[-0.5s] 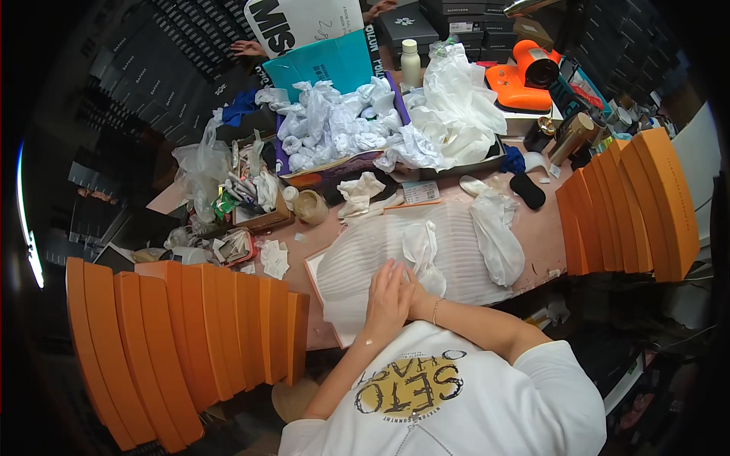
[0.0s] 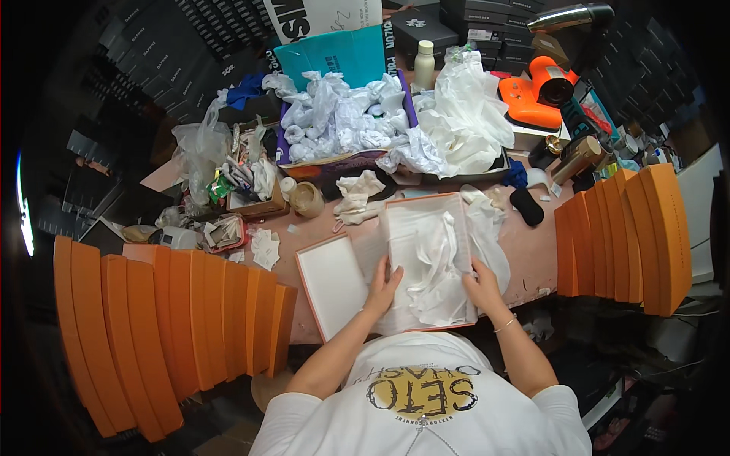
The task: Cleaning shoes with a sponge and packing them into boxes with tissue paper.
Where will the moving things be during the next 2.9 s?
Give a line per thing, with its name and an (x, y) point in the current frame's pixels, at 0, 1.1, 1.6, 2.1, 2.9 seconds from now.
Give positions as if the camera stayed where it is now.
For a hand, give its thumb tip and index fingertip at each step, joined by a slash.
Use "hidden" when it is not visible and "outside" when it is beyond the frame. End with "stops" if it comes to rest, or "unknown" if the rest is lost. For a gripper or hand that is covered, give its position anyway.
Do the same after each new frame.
orange shoe box with tissue lining: (428, 262) (406, 280) stops
white shoe dust bag: (437, 264) (365, 227) (355, 262) (346, 279) (323, 268)
left hand: (398, 265)/(390, 255) (326, 228)/(343, 214) (293, 260)/(313, 243) (285, 272)/(303, 252) (245, 264)/(258, 253)
right hand: (459, 273)/(465, 254) (385, 241)/(377, 234) (399, 272)/(396, 254) (396, 283)/(394, 275) (434, 273)/(428, 252)

